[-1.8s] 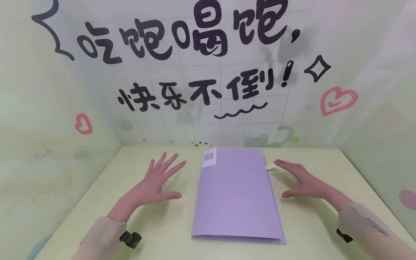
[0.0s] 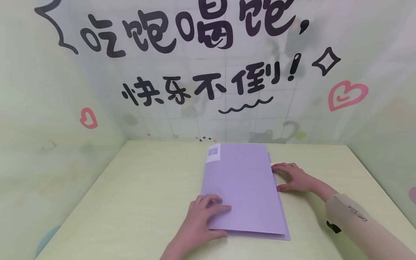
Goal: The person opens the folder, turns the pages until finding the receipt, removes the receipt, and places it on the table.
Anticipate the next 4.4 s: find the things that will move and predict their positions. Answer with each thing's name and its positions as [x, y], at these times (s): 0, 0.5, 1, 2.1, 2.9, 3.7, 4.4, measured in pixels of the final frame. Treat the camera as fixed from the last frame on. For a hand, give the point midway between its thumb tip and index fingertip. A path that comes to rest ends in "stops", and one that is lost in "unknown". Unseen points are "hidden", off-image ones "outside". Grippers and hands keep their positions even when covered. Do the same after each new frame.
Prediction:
purple folder: [241, 188] [242, 188] [241, 187] [229, 183] [219, 187] [206, 186] [203, 187]
left hand: [223, 221] [220, 221] [216, 221] [197, 215] [187, 211] [165, 199] [128, 190]

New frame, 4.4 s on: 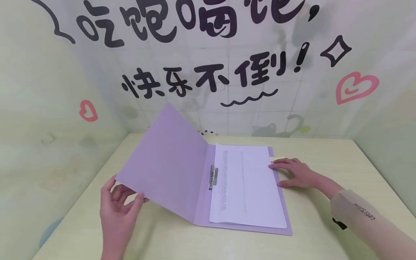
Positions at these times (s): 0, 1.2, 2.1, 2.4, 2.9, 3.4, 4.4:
left hand: [128, 185] [112, 194] [116, 202] [118, 206] [121, 207] [125, 206] [126, 207]
right hand: [268, 176] [268, 176] [269, 175] [268, 176] [268, 175] [269, 175] [264, 162]

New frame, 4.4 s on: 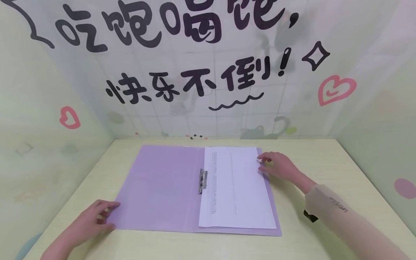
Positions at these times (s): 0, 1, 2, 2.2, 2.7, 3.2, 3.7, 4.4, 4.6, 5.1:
right hand: [253, 164] [251, 161] [249, 159] [250, 157] [252, 156] [252, 155] [253, 151] [251, 145] [249, 143] [247, 145]

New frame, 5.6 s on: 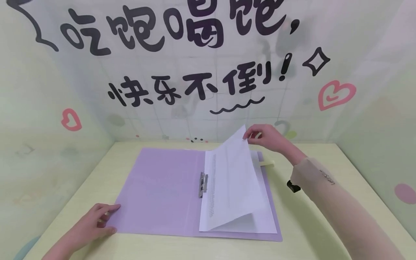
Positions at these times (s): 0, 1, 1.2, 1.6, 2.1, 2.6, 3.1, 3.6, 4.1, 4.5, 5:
white printed sheet: [231, 180] [208, 174] [201, 173] [186, 179] [179, 183] [175, 187] [176, 188] stops
left hand: [113, 217] [113, 218] [113, 218] [114, 218] [115, 217] [115, 218] [115, 218] [116, 218] [116, 218] [117, 217] [140, 209]
right hand: [241, 140] [200, 128] [191, 128] [174, 133] [168, 140] [161, 155] [165, 168] [164, 171] stops

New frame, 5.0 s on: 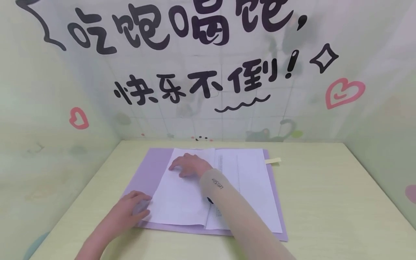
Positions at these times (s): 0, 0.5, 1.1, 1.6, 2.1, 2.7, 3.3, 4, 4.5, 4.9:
left hand: [145, 206] [159, 217] [157, 221] stops
right hand: [170, 172] [170, 172] [171, 171] [172, 171] [184, 152] [214, 138] [242, 148] [258, 161] [259, 165] [258, 167]

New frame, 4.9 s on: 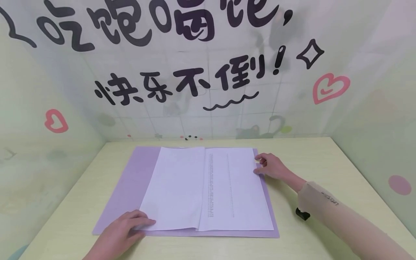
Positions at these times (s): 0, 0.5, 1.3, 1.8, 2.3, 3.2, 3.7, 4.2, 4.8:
white printed sheet: [233, 188] [233, 187] [234, 187] [233, 187] [234, 185] [233, 184] [224, 182] [217, 186] [198, 181]
right hand: [249, 165] [249, 165] [248, 158] [248, 161] [248, 160] [247, 150] [238, 145] [226, 137] [203, 130]

